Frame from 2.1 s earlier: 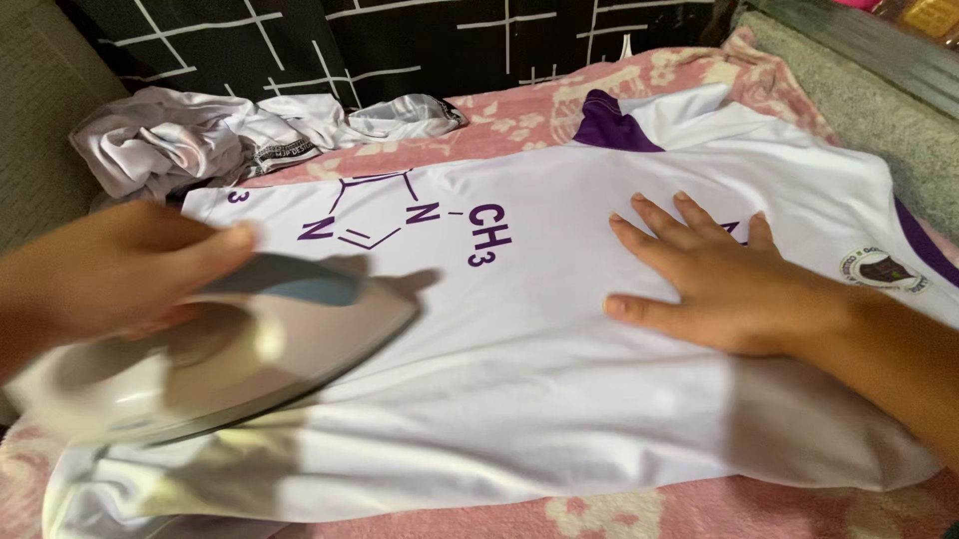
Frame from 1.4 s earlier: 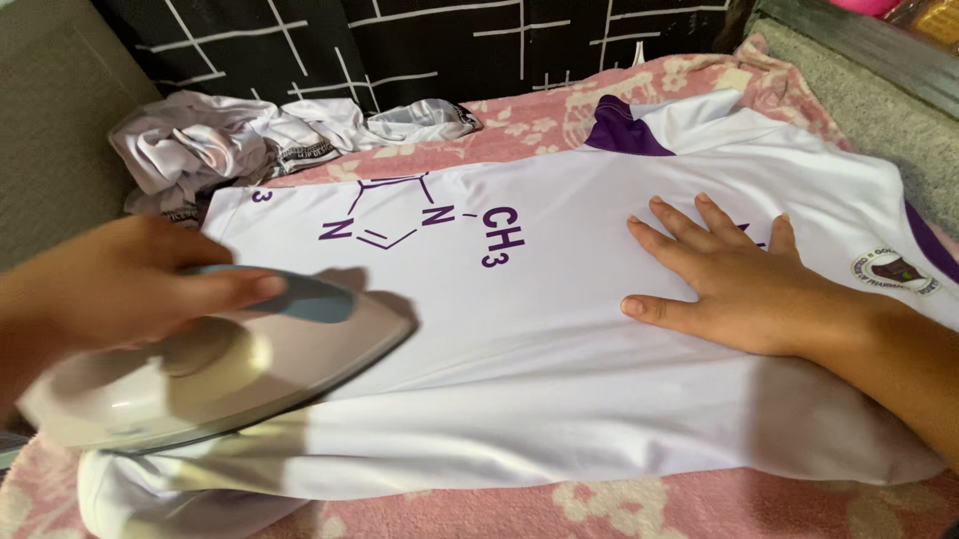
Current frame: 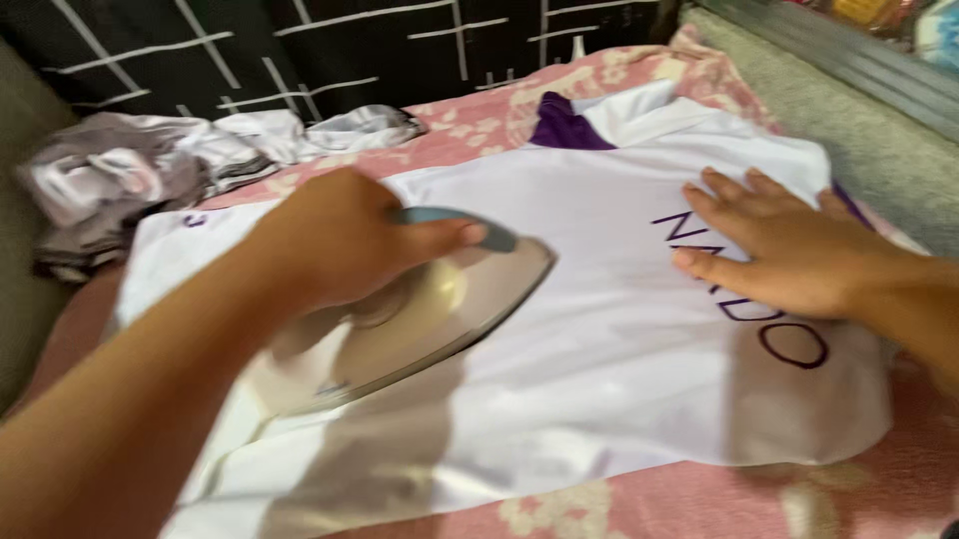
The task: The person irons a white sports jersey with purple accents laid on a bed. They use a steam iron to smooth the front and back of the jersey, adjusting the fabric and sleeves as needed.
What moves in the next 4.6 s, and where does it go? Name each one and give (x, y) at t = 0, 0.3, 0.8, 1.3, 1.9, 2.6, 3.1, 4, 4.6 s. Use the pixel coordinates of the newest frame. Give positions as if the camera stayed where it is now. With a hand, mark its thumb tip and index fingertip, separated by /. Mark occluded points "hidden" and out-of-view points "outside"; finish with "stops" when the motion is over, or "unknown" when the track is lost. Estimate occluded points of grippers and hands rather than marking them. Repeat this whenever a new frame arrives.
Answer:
white and blue clothes iron: (393, 310) (500, 267) (535, 241) (564, 201) (592, 182) (641, 157) (672, 177) (691, 211) (385, 366)
left hand: (474, 238)/(388, 273) (589, 199)/(500, 223) (625, 173)/(527, 176) (626, 144)/(550, 179) (656, 131)/(588, 139) (711, 86)/(658, 98) (754, 111)/(680, 113) (790, 157)/(693, 166) (457, 332)/(417, 315)
right hand: (685, 264)/(693, 188) (677, 277)/(698, 183) (666, 281)/(701, 181) (668, 287)/(701, 184) (692, 225)/(751, 151) (699, 238)/(794, 144) (742, 223)/(853, 127) (899, 154)/(918, 69) (764, 250)/(771, 152)

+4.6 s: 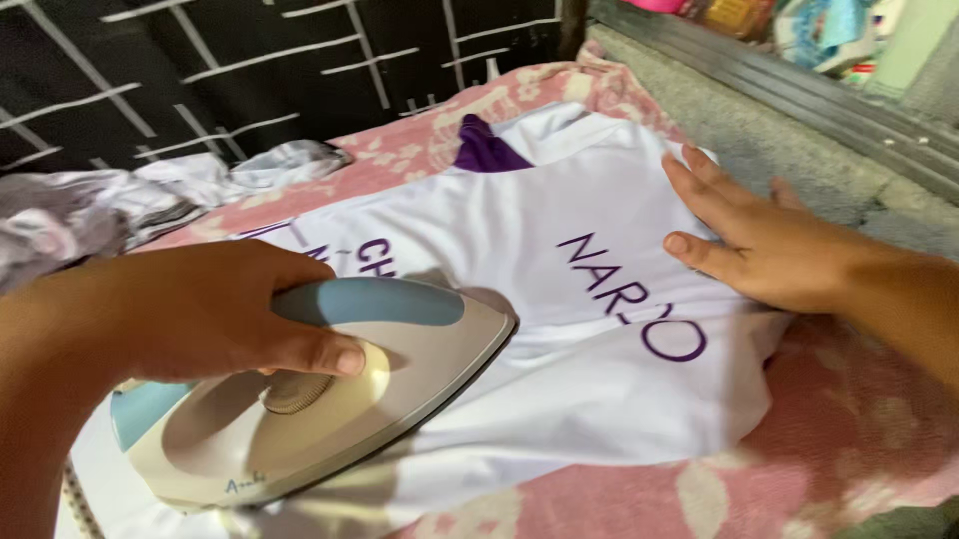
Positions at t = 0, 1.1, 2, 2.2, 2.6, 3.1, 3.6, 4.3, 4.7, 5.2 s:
white and blue clothes iron: (307, 392) (150, 464) (22, 479) (13, 482) outside outside outside (5, 373) outside (96, 389)
left hand: (375, 353)/(344, 339) (197, 355)/(174, 381) (106, 370)/outside (106, 379)/outside (73, 374)/outside outside outside (14, 286)/outside (24, 356)/outside (125, 311)/(84, 320)
right hand: (670, 251)/(671, 161) (431, 389)/(432, 292) (447, 393)/(445, 290) (448, 393)/(445, 292) (451, 394)/(447, 292) (439, 362)/(444, 278) (351, 362)/(350, 283) (361, 365)/(363, 286) (358, 358)/(358, 280) (433, 253)/(441, 202)

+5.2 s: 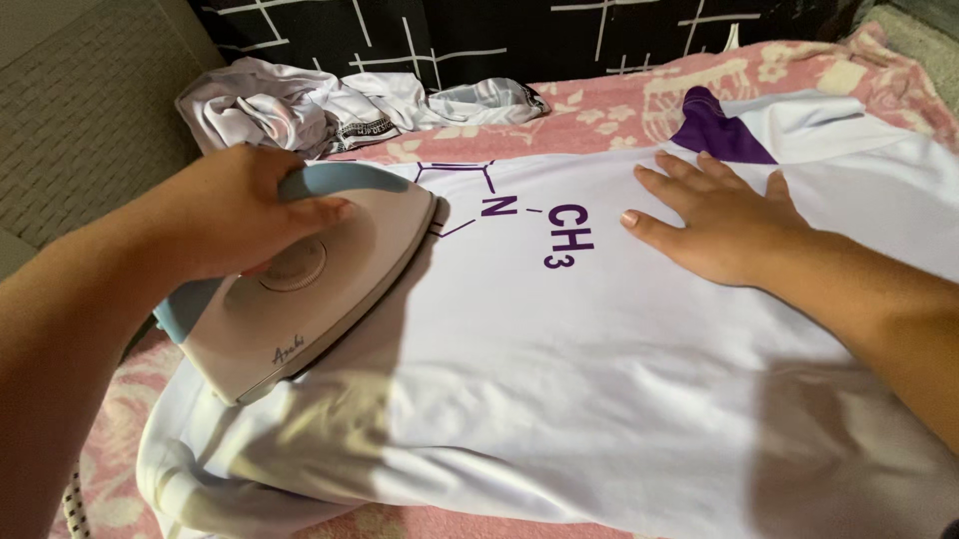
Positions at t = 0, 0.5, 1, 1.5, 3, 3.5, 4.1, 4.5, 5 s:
white and blue clothes iron: (297, 277) (315, 268) (355, 242) (387, 197) (474, 266) (390, 300) (305, 333) (264, 342) (359, 331)
left hand: (336, 210)/(295, 209) (363, 208)/(320, 210) (399, 182)/(353, 195) (427, 123)/(360, 153) (544, 189)/(490, 218) (439, 242)/(412, 262) (356, 260)/(323, 296) (314, 265)/(287, 294) (416, 249)/(395, 274)
right hand: (629, 225)/(642, 170) (620, 228)/(637, 170) (621, 228)/(638, 171) (633, 226)/(647, 168) (615, 330)/(645, 219) (633, 325)/(646, 213) (600, 365)/(598, 231) (594, 412)/(589, 261) (602, 421)/(595, 266)

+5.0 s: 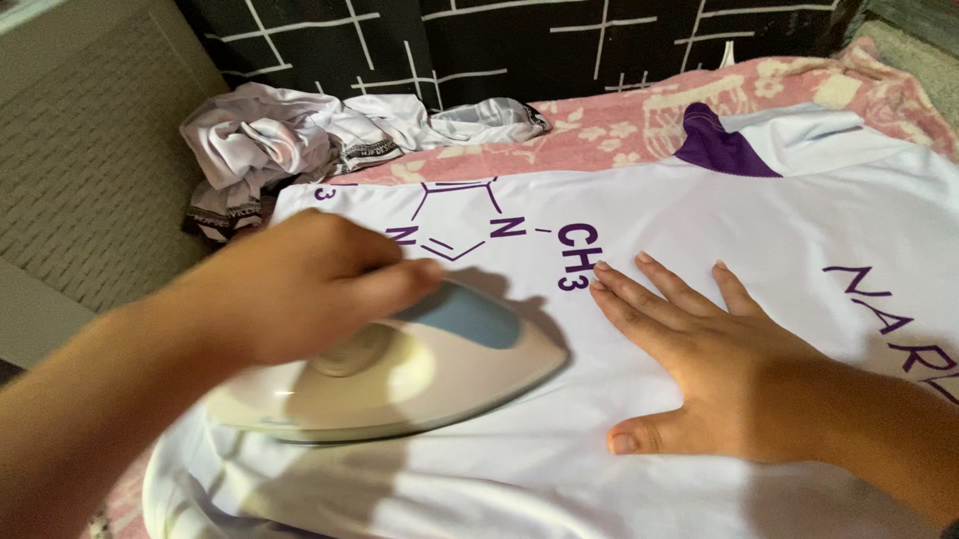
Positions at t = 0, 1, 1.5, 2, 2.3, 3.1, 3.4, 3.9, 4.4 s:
white and blue clothes iron: (378, 359) (218, 329) (159, 339) (285, 231) (622, 210) (760, 209) (787, 216) (823, 219) (839, 241)
left hand: (431, 278)/(410, 301) (282, 244)/(187, 276) (215, 233)/(145, 282) (338, 157)/(275, 190) (707, 135)/(631, 135) (857, 136)/(771, 131) (905, 156)/(809, 142) (958, 161)/(852, 140) outside/(876, 158)
right hand: (620, 442)/(605, 286) (621, 444)/(604, 286) (615, 446)/(601, 286) (781, 254)/(798, 187) (867, 264)/(950, 199) (861, 272)/outside (883, 271)/outside (889, 291)/outside (911, 290)/outside

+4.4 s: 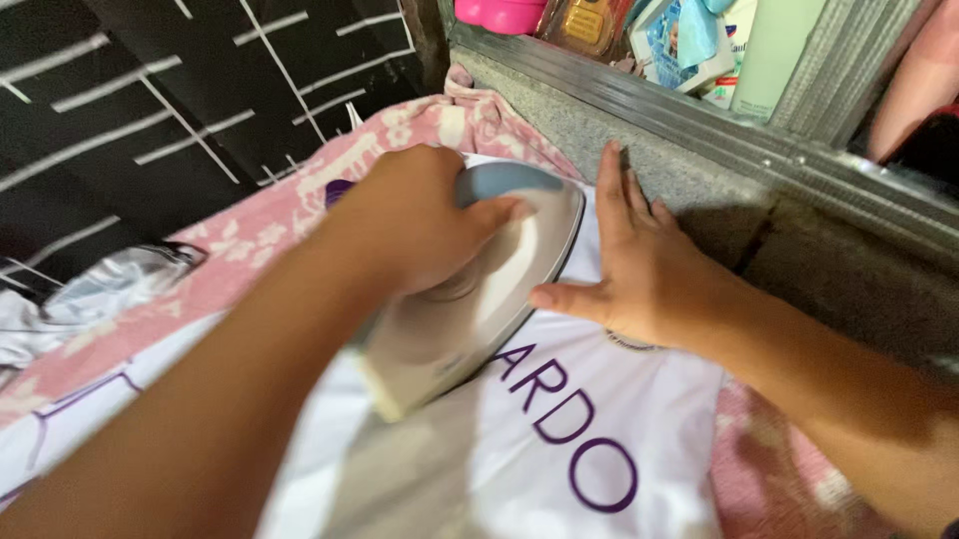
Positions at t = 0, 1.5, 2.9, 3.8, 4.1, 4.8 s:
white and blue clothes iron: (468, 287) outside hidden hidden hidden hidden
white jersey with purple accents: (435, 434) (435, 434) (435, 434) (390, 396) (378, 417) (414, 397)
left hand: (522, 208)/(465, 205) outside outside unknown
right hand: (542, 295)/(626, 149) (318, 497)/(298, 384) (254, 451)/(249, 363) (272, 448)/(262, 347) (233, 522)/(221, 412) (458, 253)/(476, 183)

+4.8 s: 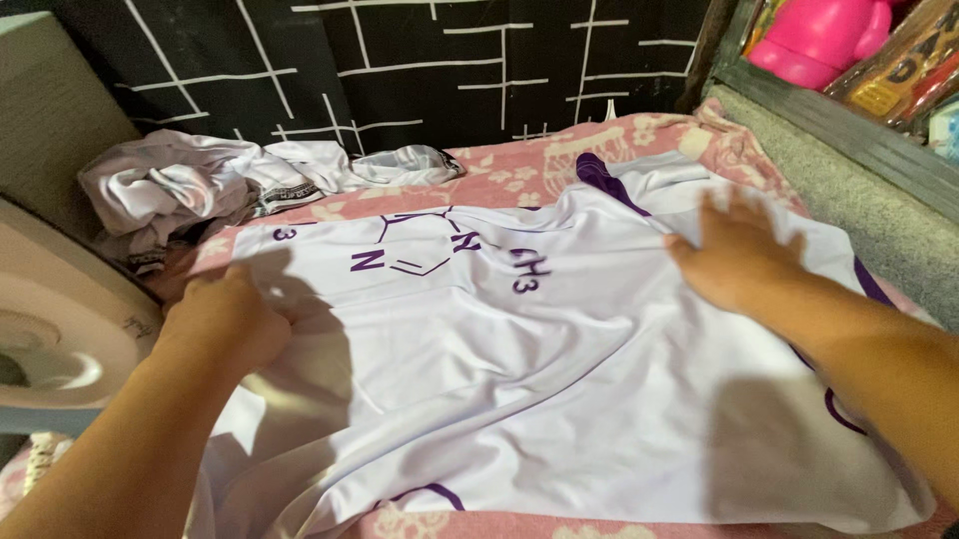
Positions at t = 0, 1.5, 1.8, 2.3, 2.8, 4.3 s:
white jersey with purple accents: (539, 359) (475, 310) (473, 303) (491, 300) (503, 294) (545, 340)
left hand: (270, 313)/(240, 275) (358, 291)/(327, 247) (487, 297)/(494, 273) (690, 319)/(669, 344) (721, 345)/(702, 310) (794, 361)/(790, 341)
right hand: (666, 242)/(703, 192) (569, 276)/(568, 230) (725, 266)/(707, 239) (749, 347)/(734, 308) (806, 246)/(798, 221) (930, 346)/(887, 314)

